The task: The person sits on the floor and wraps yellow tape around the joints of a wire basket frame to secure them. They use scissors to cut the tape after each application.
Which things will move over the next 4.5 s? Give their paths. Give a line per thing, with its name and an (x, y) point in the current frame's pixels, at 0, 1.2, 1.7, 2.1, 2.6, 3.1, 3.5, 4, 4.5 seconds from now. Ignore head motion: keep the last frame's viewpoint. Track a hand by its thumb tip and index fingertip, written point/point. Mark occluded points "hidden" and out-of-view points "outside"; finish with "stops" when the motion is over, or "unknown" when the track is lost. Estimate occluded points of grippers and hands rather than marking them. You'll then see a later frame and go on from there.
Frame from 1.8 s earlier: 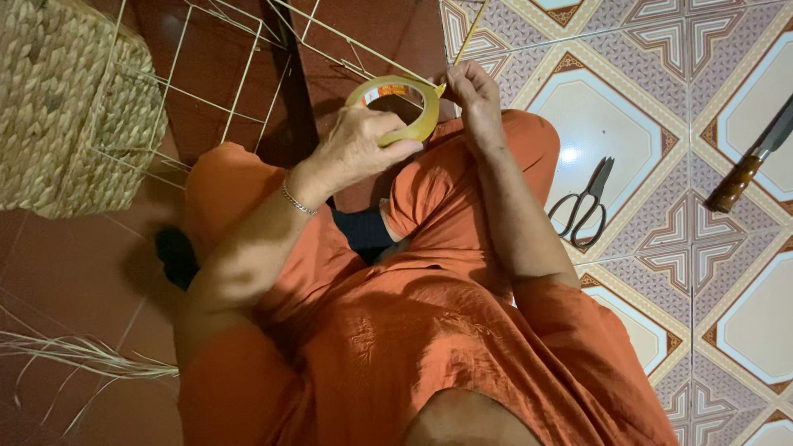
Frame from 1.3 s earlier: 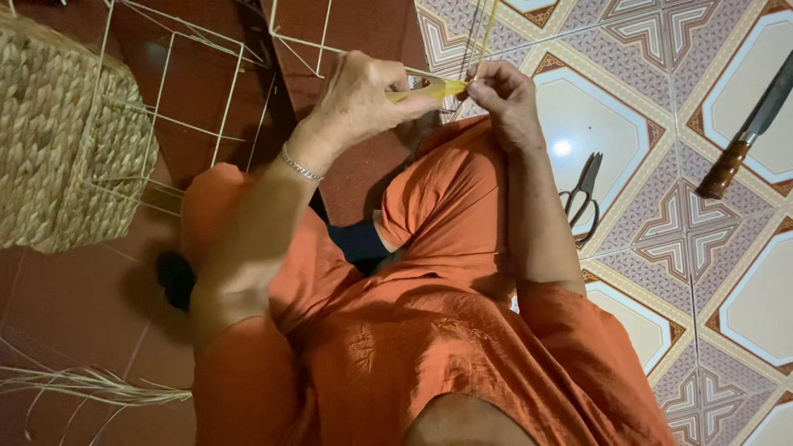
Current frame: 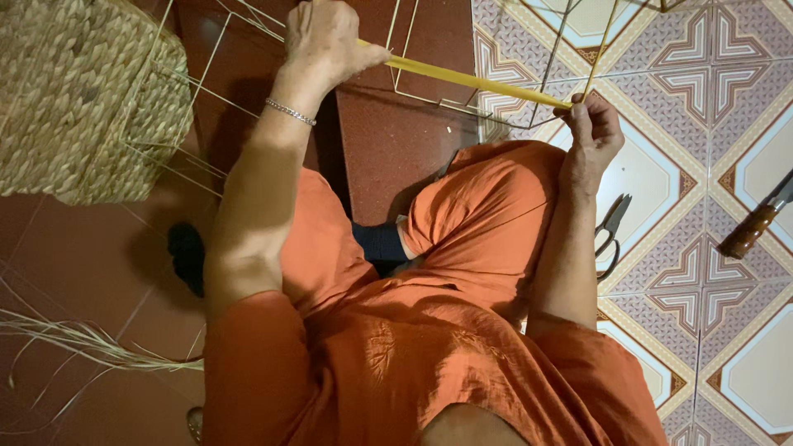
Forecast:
wire basket frame: (496, 50) (517, 45) (521, 52) (471, 30) (466, 29) stops
left hand: (384, 55)/(346, 49) (392, 45)/(392, 54) (456, 133)/(448, 130) (471, 154)/(459, 149) (469, 151)/(456, 148) (471, 152)/(457, 145) stops
right hand: (579, 106)/(580, 101) (601, 100)/(602, 96) (655, 61)/(664, 53) (603, 58)/(601, 59) (580, 57)/(588, 50) (577, 51)/(577, 61) (550, 82)/(548, 92) (541, 90)/(534, 95) (528, 92)/(514, 90)

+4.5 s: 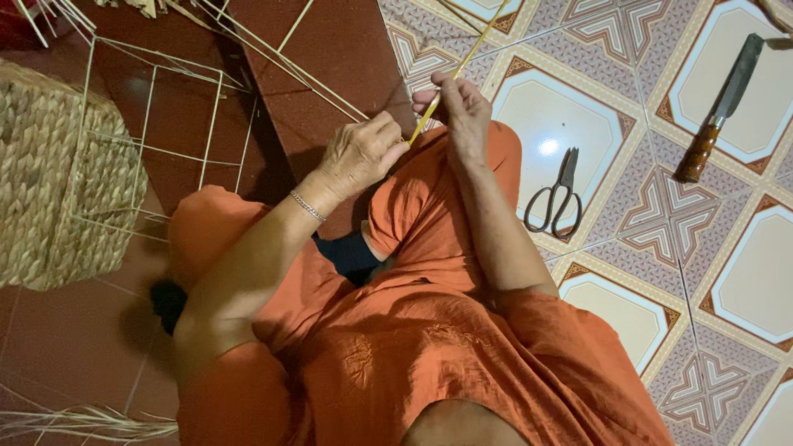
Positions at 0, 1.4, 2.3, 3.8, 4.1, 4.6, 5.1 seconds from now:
yellow tape roll: hidden hidden (385, 143) (385, 150) (380, 152) (377, 155) (368, 148)
wire basket frame: (365, 37) (366, 35) (376, 54) (365, 71) (375, 79) (379, 82) (371, 77)
black scissors: (559, 193) (559, 193) (559, 193) (559, 193) (562, 195) (571, 171) (441, 163)
left hand: (406, 146)/(389, 141) (400, 143)/(395, 138) (394, 141)/(384, 106) (381, 121)/(375, 122) (383, 122)/(379, 111) (388, 159)/(379, 106) (375, 153)/(365, 126)
right hand: (447, 79)/(436, 80) (413, 119)/(422, 98) (425, 102)/(429, 87) (544, 172)/(559, 169) (550, 228)/(574, 213) (571, 196)/(555, 189) (446, 200)/(455, 194)

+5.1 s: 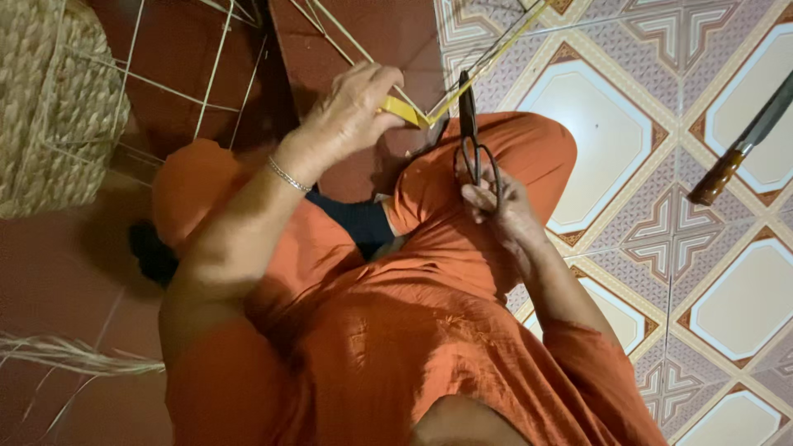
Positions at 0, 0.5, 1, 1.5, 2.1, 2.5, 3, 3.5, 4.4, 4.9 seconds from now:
yellow tape roll: (396, 113) (396, 100) (380, 81) (371, 84) (382, 96) (411, 112) (415, 119) (417, 120) (419, 118) (428, 103)
wire basket frame: (415, 31) (406, 19) outside outside outside (414, 13) (416, 18) (417, 17) (421, 4) outside
black scissors: (472, 142) (457, 143) (464, 133) (460, 127) (503, 123) (618, 153) (598, 159) (609, 169) stops
left hand: (403, 119)/(399, 87) (404, 106)/(399, 71) (392, 91)/(385, 48) (384, 96)/(378, 53) (389, 107)/(383, 69) (422, 122)/(415, 87) (420, 128)/(419, 92) (410, 129)/(421, 73) (410, 130)/(398, 105) (426, 132)/(431, 128)
right hand: (467, 183)/(477, 177) (464, 185)/(460, 164) (472, 170)/(472, 136) (468, 161)/(466, 125) (509, 163)/(513, 129) (603, 179)/(623, 164) (598, 158)/(607, 153) (454, 122)/(451, 119) (466, 107)/(459, 105) (493, 91)/(487, 91)

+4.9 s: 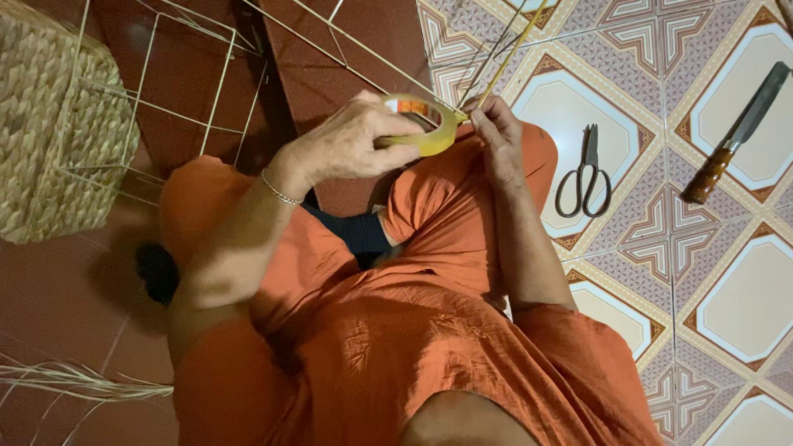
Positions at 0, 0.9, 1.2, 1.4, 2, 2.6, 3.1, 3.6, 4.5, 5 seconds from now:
yellow tape roll: (414, 125) (417, 78) (338, 42) (300, 30) outside outside (314, 142) (309, 129) (267, 137) (274, 138)
wire basket frame: (415, 31) (427, 5) (470, 3) outside outside outside (437, 9) (411, 2) outside outside
left hand: (413, 152)/(418, 148) (420, 66)/(393, 78) (329, 12)/(323, 32) outside/(277, 16) outside outside (340, 122)/(323, 121) (341, 115)/(329, 113) (338, 119)/(325, 136) (341, 123)/(343, 110)
right hand: (477, 111)/(472, 112) (543, 96)/(546, 95) (583, 91)/(584, 93) (596, 83)/(594, 83) (599, 82)/(597, 83) (596, 82)/(595, 80) (640, 10)/(635, 9) outside outside/(589, 9) (599, 4)/(579, 11)

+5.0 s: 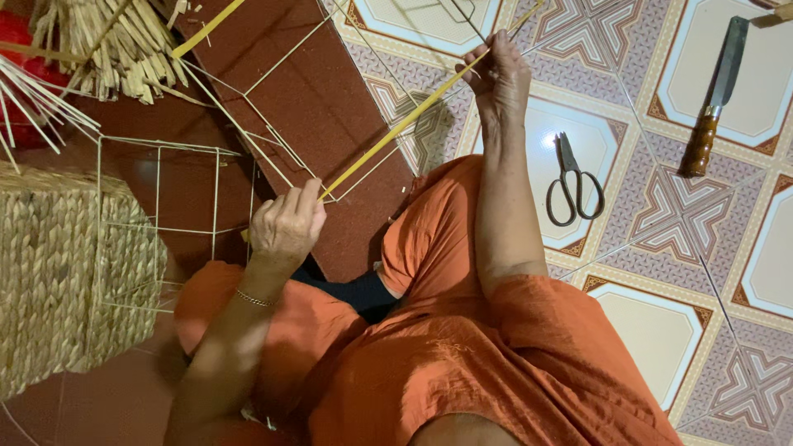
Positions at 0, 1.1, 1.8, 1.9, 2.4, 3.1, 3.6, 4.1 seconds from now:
yellow tape roll: (263, 228) (304, 208) (309, 213) (308, 212) (311, 212) (312, 207) (314, 206) (315, 199)
wire basket frame: (341, 68) (334, 70) (326, 71) (325, 73) (329, 70) (341, 62) (333, 73) (343, 84)
left hand: (315, 198)/(313, 187) (321, 193)/(310, 195) (315, 189)/(308, 192) (314, 188)/(307, 192) (316, 187)/(309, 190) (319, 190)/(311, 193) (323, 189)/(311, 194) (324, 181)/(311, 187)
right hand: (503, 33)/(491, 42) (437, 73)/(432, 80) (433, 74)/(431, 83) (433, 78)/(430, 74) (432, 81)/(427, 77) (498, 12)/(479, 26) (513, 9)/(495, 27) (411, 96)/(410, 110)

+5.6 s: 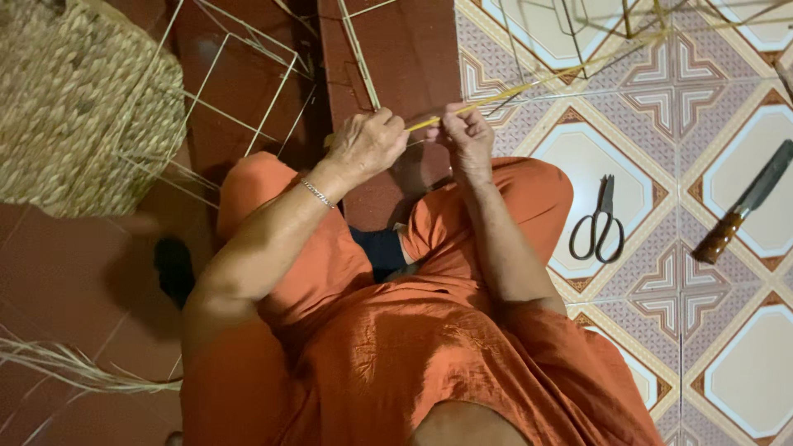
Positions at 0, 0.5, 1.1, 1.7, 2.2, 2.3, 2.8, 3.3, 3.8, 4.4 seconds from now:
yellow tape roll: (339, 140) (344, 146) (446, 157) (467, 172) (449, 151) (451, 147) (452, 145) (415, 116) (343, 90) (325, 66)
wire basket frame: (489, 31) (491, 30) (431, 35) (419, 71) (431, 67) (433, 66) (432, 61) (478, 62) (489, 64) (492, 61)
left hand: (406, 131)/(391, 134) (410, 134)/(396, 136) (457, 171)/(472, 126) (464, 208)/(458, 197) (465, 197)/(444, 178) (466, 195)/(444, 177) (465, 175)/(442, 162) (406, 104)/(403, 116) (375, 88)/(348, 86) (383, 72)/(366, 52)
right hand: (452, 116)/(450, 111) (454, 115)/(439, 117) (501, 96)/(488, 107) (521, 84)/(503, 93) (534, 81)/(511, 80) (539, 86)/(510, 79) (506, 129)/(508, 122) (559, 121)/(562, 114) (567, 121)/(570, 116) (568, 123)/(571, 116)

